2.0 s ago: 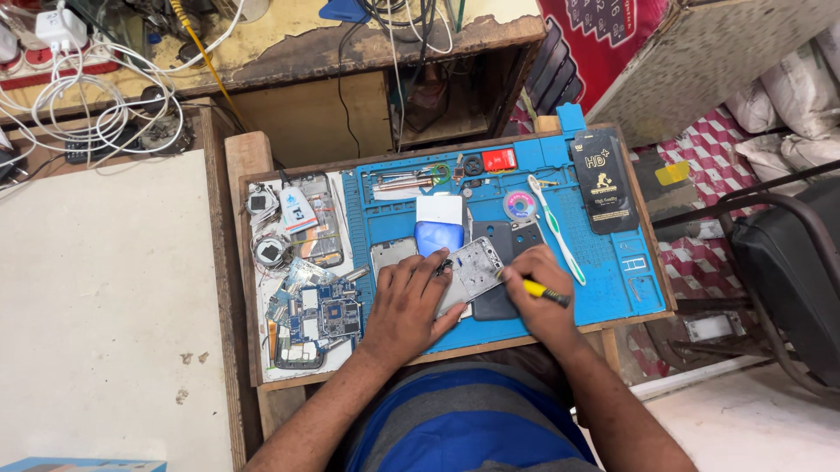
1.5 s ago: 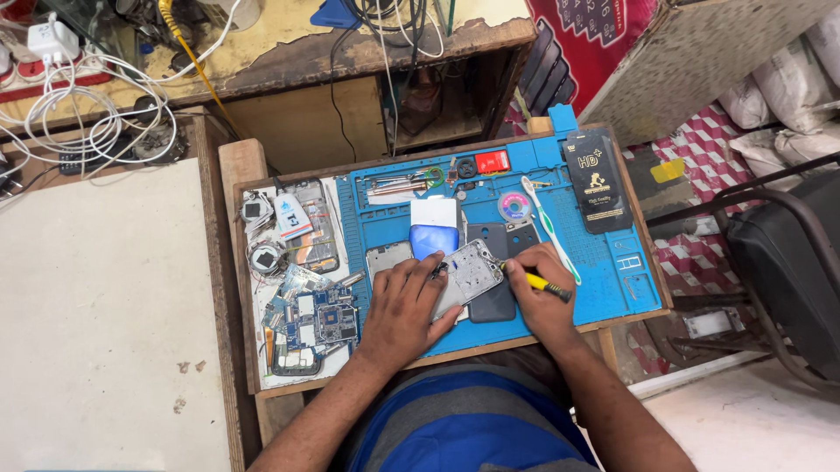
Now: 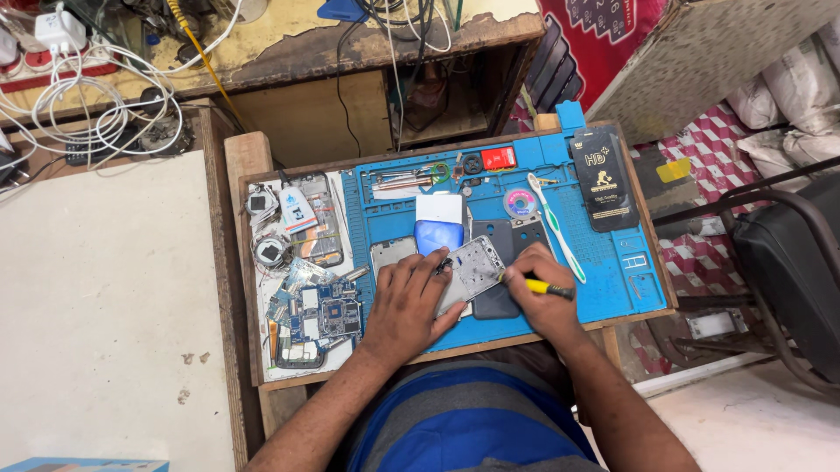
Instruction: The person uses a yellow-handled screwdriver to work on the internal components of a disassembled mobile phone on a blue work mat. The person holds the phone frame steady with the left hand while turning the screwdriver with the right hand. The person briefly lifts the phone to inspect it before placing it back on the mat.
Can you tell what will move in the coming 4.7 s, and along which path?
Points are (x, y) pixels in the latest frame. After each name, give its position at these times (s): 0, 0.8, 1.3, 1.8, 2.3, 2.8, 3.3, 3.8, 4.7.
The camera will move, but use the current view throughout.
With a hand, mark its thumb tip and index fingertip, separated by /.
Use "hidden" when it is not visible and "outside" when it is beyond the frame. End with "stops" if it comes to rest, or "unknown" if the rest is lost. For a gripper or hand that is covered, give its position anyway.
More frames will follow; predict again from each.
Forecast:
right hand: (506, 271)/(512, 277) (489, 284)/(495, 283) (489, 286)/(495, 285) (497, 284)/(504, 288) (505, 275)/(509, 281) (507, 269)/(514, 276) (501, 277)/(510, 284) (499, 284)/(507, 288) (507, 268)/(515, 278)

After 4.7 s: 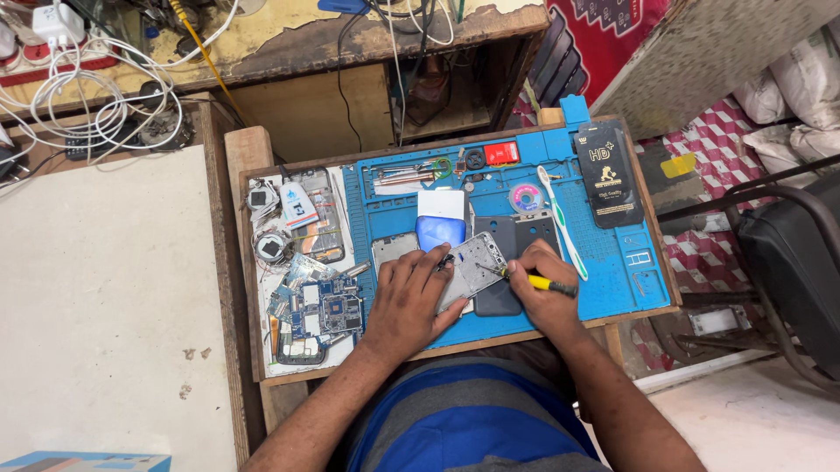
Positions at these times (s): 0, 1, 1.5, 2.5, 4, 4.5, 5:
yellow-handled screwdriver: (535, 281) (532, 277) (531, 276) (526, 271) (518, 272) (509, 275) (525, 268)
right hand: (510, 262)/(518, 272) (506, 264)/(507, 267) (505, 264)/(507, 267) (502, 262)/(504, 260) (488, 265)/(494, 254) (482, 270)/(487, 259) (500, 254)/(503, 248)

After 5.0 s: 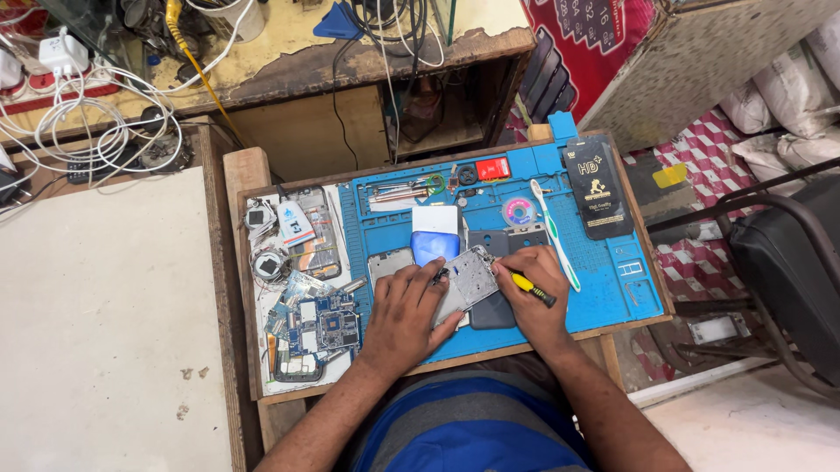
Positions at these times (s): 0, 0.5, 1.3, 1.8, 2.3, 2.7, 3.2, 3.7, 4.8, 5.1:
yellow-handled screwdriver: (521, 281) (519, 299) (524, 301) (549, 285) (553, 283) (552, 285) (557, 289) (549, 292) (581, 206) (602, 234)
left hand: (458, 317)/(442, 283) (459, 317)/(443, 281) (458, 317)/(443, 282) (460, 317)/(444, 283) (463, 318)/(445, 286) (462, 318)/(445, 279) (452, 305)/(439, 269) (448, 295)/(436, 263) (443, 119)/(461, 82) (407, 121)/(397, 126)
right hand: (496, 267)/(499, 261) (495, 276)/(501, 278) (498, 277)/(505, 278) (523, 270)/(525, 273) (525, 266)/(523, 267) (526, 266)/(520, 270) (534, 270)/(528, 276) (523, 276)/(524, 271) (553, 192)/(561, 184) (575, 222)/(583, 211)

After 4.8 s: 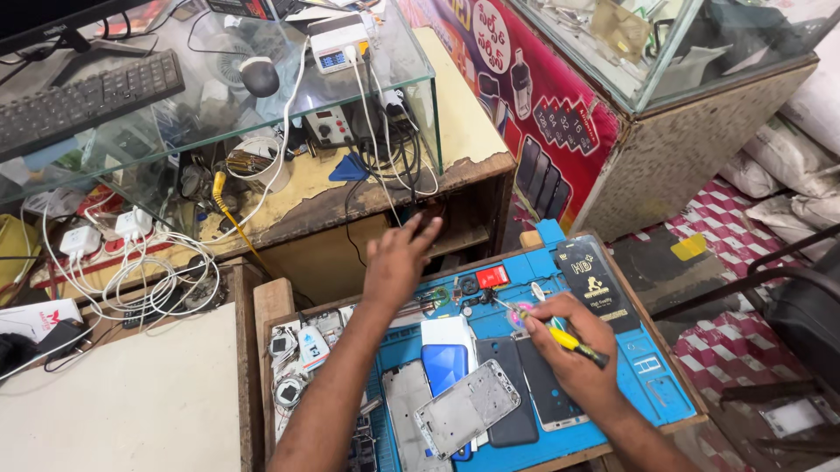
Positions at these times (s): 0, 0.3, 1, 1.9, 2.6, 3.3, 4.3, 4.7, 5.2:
yellow-handled screwdriver: (559, 336) (591, 359) (555, 393) (547, 380) (543, 394) (526, 391) (574, 397) (534, 418) (524, 432)
silver phone frame with white rim: (467, 409) (467, 409) (467, 409) (467, 409) (467, 409) (467, 409) (481, 371) (487, 384) (488, 387)
left hand: (425, 256)/(437, 223) (397, 256)/(389, 261) (377, 338)/(364, 349) (366, 330)/(355, 337) (392, 359)/(372, 361) (483, 434)/(452, 384) (477, 369)/(467, 351) (482, 397)/(475, 366) (486, 408)/(483, 373)
right hand: (530, 324)/(536, 315) (562, 346)/(568, 335) (532, 376)/(526, 362) (527, 372)/(521, 360) (514, 389)/(511, 375) (498, 403)/(498, 377) (575, 399)/(551, 368) (517, 417)/(516, 397) (508, 434)/(507, 423)

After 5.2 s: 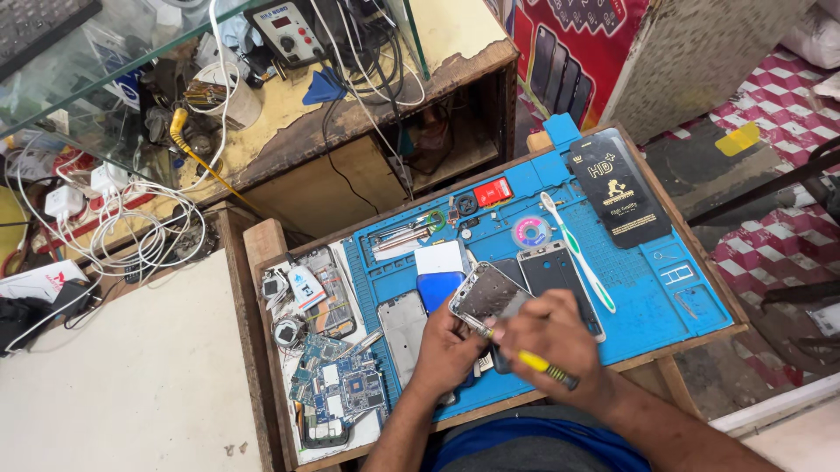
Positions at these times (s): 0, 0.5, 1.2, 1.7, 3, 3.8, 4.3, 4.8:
yellow-handled screwdriver: (528, 357) (538, 347) (551, 335) (541, 347) (535, 340) (557, 325) (588, 315) (590, 303)
silver phone frame with white rim: (499, 309) (499, 313) (503, 312) (500, 311) (503, 302) (514, 303) stops
left hand: (494, 331)/(491, 295) (499, 328)/(497, 299) (500, 327)/(495, 301) (500, 325)/(496, 301) (493, 317)/(490, 279) (507, 319)/(496, 300) (495, 316)/(491, 288) (494, 311)/(492, 288)
right hand: (511, 359)/(507, 348) (518, 346)/(513, 329) (524, 329)/(520, 314) (520, 347)/(510, 332) (515, 335)/(507, 316) (533, 319)/(521, 297) (612, 332)/(566, 268) (592, 320)/(576, 274)

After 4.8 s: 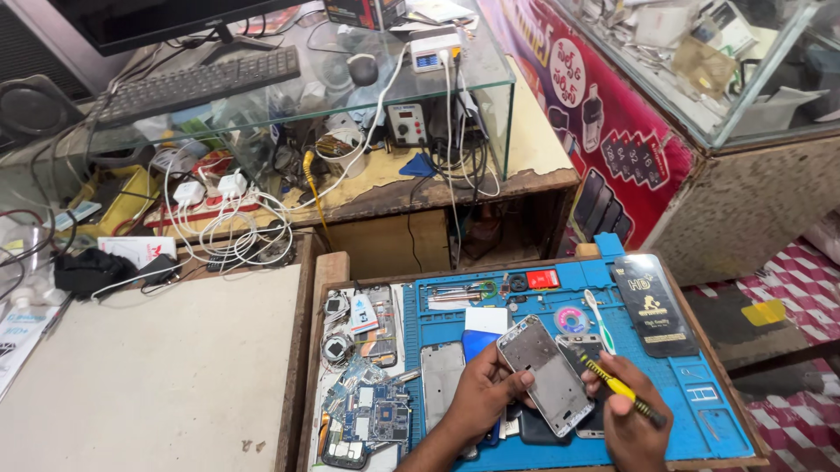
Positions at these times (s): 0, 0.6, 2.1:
yellow-handled screwdriver: (618, 387) (598, 356) (582, 372)
blue phone back cover: (478, 346) (478, 346) (481, 389)
left hand: (527, 374)/(527, 355) (519, 370)/(509, 367) (472, 323)/(461, 320)
right hand: (620, 400)/(608, 359) (577, 366)/(571, 344) (565, 389)/(548, 366)

